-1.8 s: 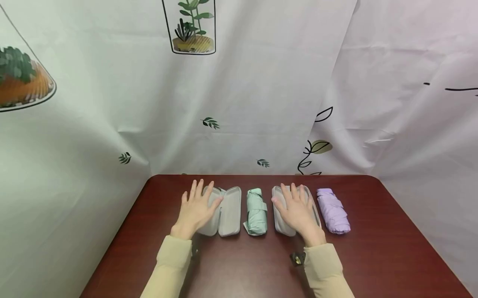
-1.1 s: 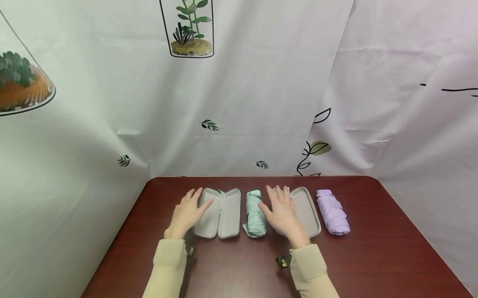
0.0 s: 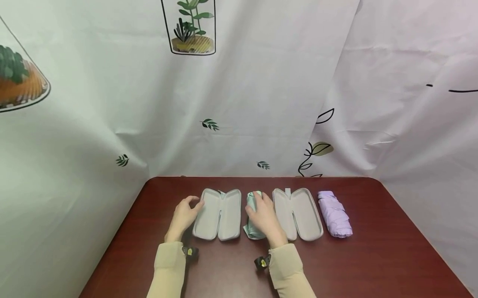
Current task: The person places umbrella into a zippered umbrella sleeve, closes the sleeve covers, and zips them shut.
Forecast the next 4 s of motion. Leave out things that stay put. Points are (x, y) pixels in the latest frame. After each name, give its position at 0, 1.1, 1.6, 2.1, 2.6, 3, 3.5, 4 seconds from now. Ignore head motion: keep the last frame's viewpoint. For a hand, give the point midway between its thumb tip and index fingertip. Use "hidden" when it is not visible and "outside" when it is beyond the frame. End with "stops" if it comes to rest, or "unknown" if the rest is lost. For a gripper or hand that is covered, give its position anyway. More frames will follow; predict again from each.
mint green folded umbrella: (255, 215) (255, 214) (255, 214) (254, 210) (245, 207) (234, 206) (229, 211) (234, 214)
right hand: (248, 201) (250, 207) (252, 207) (252, 201) (243, 198) (230, 197) (224, 202) (228, 205)

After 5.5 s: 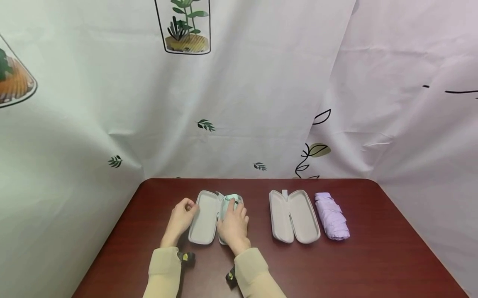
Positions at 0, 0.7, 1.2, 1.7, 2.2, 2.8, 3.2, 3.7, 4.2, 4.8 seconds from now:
mint green zippered umbrella case: (217, 218) (217, 218) (217, 218) (217, 218) (218, 217) (219, 217) (221, 216) (223, 216) (225, 216) (229, 216)
left hand: (190, 209) (190, 209) (191, 208) (191, 208) (194, 203) (198, 200) (201, 199) (207, 199) (215, 201) (222, 205)
right hand: (223, 210) (222, 210) (232, 198) (240, 202) (240, 211) stops

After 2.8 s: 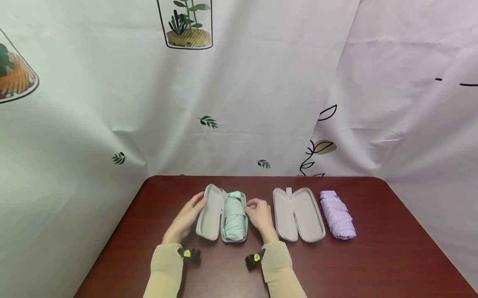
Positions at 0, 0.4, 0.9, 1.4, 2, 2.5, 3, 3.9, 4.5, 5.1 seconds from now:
mint green zippered umbrella case: (222, 214) (224, 214) (226, 214) (228, 214) (232, 214) (234, 215) stops
left hand: (201, 197) (204, 196) (210, 197) (217, 198) (225, 203) (231, 209) (234, 211) (236, 213) (235, 212) (228, 208)
right hand: (243, 209) (243, 209) (243, 209) (243, 209) (243, 209) (243, 209) (244, 208) (244, 207) (243, 206) (236, 202)

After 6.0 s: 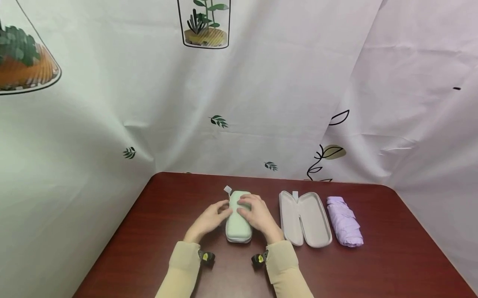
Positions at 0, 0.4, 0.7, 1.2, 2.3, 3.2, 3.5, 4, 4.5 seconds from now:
left hand: (227, 208) (223, 216) (223, 215) (222, 217) (220, 236) (219, 237) (219, 234) (213, 235) (211, 238)
right hand: (234, 208) (235, 208) (235, 208) (233, 210) (233, 210) (237, 228) (234, 228) (231, 226) (228, 222)

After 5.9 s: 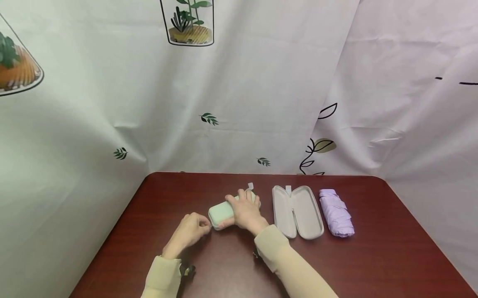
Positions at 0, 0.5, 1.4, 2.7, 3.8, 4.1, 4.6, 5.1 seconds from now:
left hand: (203, 234) (203, 228) (208, 231) (209, 230) (219, 236) (217, 234) (212, 232) (210, 230)
right hand: (219, 215) (223, 214) (227, 213) (233, 220) (225, 221) (228, 218) (237, 212) (233, 220)

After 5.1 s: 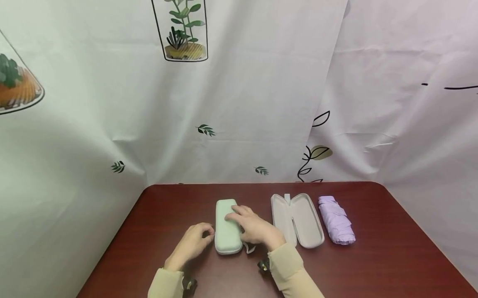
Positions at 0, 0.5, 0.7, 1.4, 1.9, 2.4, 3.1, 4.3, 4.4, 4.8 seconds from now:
left hand: (209, 240) (204, 238) (200, 238) (192, 244) (191, 241) (192, 243) (200, 242) (195, 220) (197, 219) (208, 213)
right hand: (232, 229) (226, 234) (224, 233) (222, 235) (221, 237) (220, 232) (220, 226) (226, 227) (226, 228) (235, 223)

